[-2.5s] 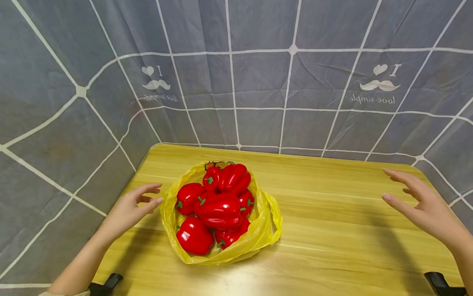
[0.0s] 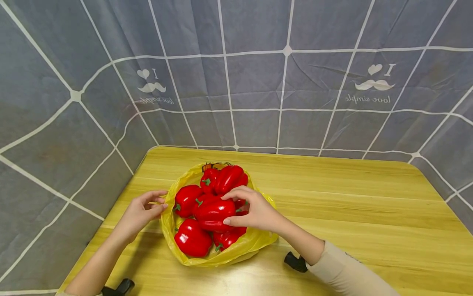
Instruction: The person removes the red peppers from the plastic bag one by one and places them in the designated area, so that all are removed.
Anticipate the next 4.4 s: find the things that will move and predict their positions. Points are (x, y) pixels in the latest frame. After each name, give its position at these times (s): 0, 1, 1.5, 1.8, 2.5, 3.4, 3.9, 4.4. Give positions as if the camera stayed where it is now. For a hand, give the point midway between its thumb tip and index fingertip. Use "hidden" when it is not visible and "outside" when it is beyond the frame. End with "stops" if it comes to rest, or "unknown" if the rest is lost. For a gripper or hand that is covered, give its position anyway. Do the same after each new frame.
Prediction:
red bell pepper: (217, 215) (218, 214) (226, 204) (237, 195) (263, 185) (292, 183) (294, 184) (293, 180)
right hand: (220, 211) (223, 210) (233, 198) (243, 191) (269, 183) (297, 179) (300, 180) (296, 177)

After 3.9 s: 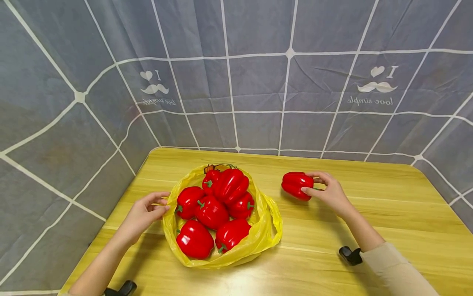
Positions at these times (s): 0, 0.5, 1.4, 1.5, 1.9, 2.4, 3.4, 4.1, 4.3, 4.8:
red bell pepper: (297, 185) (295, 181) (291, 168) (291, 167) (289, 164) (288, 163) (292, 160) stops
right hand: (303, 182) (298, 178) (294, 167) (293, 166) (290, 163) (288, 161) (277, 160) (253, 174) (248, 176) (235, 180)

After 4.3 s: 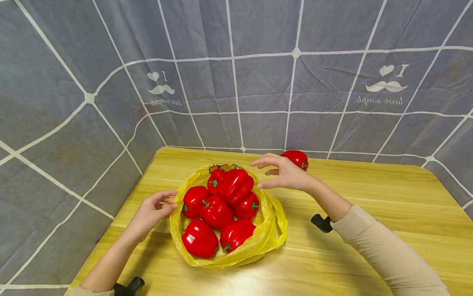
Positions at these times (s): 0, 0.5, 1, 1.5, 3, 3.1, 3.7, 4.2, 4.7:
red bell pepper: (236, 187) (236, 187) (237, 187) (236, 188) (243, 180) (246, 178) (260, 174) (275, 173) (292, 176)
right hand: (252, 176) (240, 180) (235, 182) (233, 184) (243, 176) (246, 175) (262, 173) (278, 171) (295, 174)

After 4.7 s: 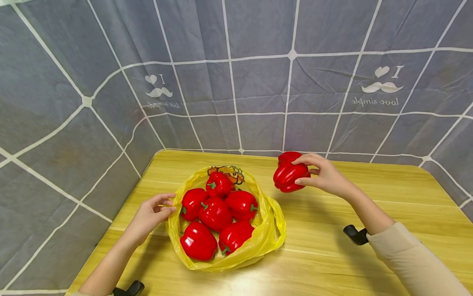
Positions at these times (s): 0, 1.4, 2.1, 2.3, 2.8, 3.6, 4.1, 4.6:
red bell pepper: (290, 177) (322, 181) (324, 176) (325, 174) (323, 168) (320, 163) stops
right hand: (293, 174) (324, 179) (327, 175) (327, 173) (326, 167) (323, 163) (323, 163) (318, 162)

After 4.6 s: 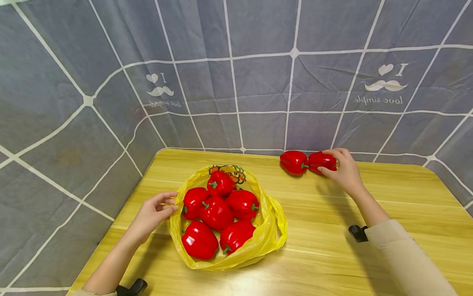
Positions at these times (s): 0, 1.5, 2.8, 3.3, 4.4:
right hand: (320, 161) (250, 188) (239, 200) (238, 205) (240, 203)

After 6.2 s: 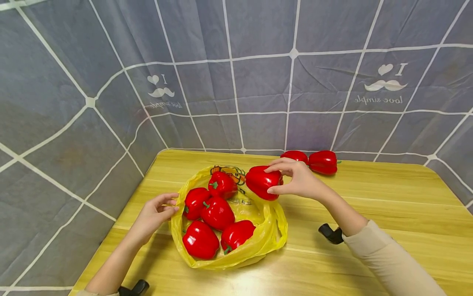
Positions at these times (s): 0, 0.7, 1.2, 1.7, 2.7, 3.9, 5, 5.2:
red bell pepper: (264, 183) (295, 180) (318, 181) (336, 185) (358, 185) (356, 171) (352, 169) (352, 169)
right hand: (265, 182) (297, 180) (319, 181) (336, 184) (358, 183) (357, 167) (343, 153) (325, 157)

